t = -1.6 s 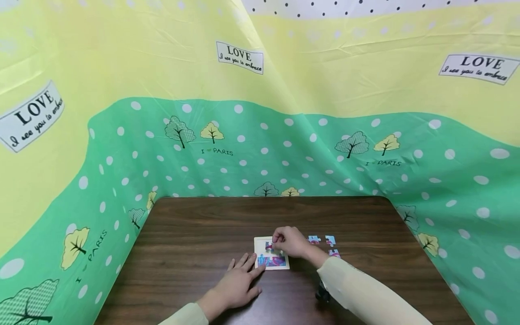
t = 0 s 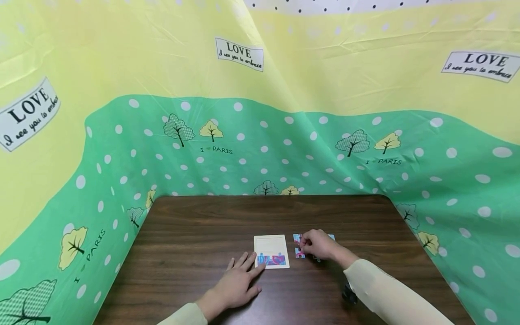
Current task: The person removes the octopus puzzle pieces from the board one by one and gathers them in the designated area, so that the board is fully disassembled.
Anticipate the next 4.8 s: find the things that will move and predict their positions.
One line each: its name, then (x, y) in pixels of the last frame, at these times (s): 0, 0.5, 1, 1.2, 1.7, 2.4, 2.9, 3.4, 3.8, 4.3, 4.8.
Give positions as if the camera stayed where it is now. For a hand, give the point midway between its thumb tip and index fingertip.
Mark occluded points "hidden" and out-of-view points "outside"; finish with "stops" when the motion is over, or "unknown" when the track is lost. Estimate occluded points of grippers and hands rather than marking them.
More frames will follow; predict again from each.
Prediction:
blue and purple corner puzzle piece: (281, 259) (281, 259) (281, 259) (281, 259) (280, 261) (280, 261) (280, 260) (281, 259) (281, 259) (297, 256) (322, 261)
left hand: (271, 277) (272, 278) (277, 278) (281, 279) (282, 282) stops
right hand: (311, 251) (311, 251) (296, 254) (289, 256) (284, 260) (285, 264) (286, 262) (289, 257) (289, 257) (305, 252) (330, 256)

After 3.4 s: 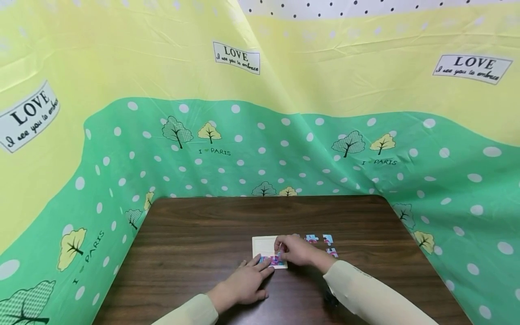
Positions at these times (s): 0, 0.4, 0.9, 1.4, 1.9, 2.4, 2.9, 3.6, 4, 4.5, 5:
blue and purple corner puzzle piece: (279, 259) (279, 259) (294, 255) (319, 260) (336, 266) (337, 269) stops
right hand: (286, 256) (286, 257) (302, 252) (327, 256) (346, 262) (344, 266) (344, 267) (343, 267) (328, 258) (297, 251) (282, 258)

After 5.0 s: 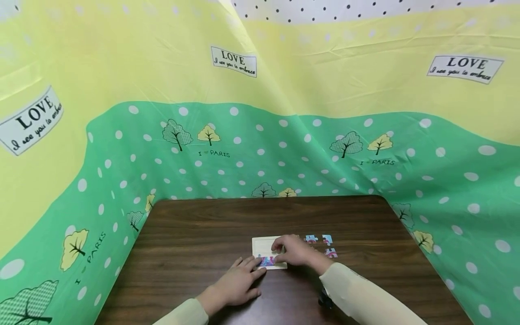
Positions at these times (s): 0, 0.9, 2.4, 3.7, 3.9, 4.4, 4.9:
blue and magenta edge puzzle piece: (271, 261) (270, 262) (276, 257) (315, 266) (317, 268) stops
right hand: (281, 257) (280, 263) (288, 256) (326, 265) (328, 267) stops

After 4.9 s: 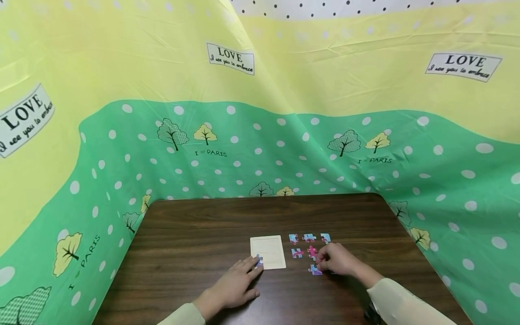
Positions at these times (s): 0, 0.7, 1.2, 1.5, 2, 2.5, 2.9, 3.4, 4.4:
mostly blue corner puzzle piece: (260, 260) (260, 260) (260, 260) (260, 260) (260, 260) (258, 260) (258, 260) (258, 259) (279, 259)
right hand: (327, 269) (311, 258) (283, 255) (274, 255) (268, 260) (266, 261) (267, 261) (267, 258) (284, 255)

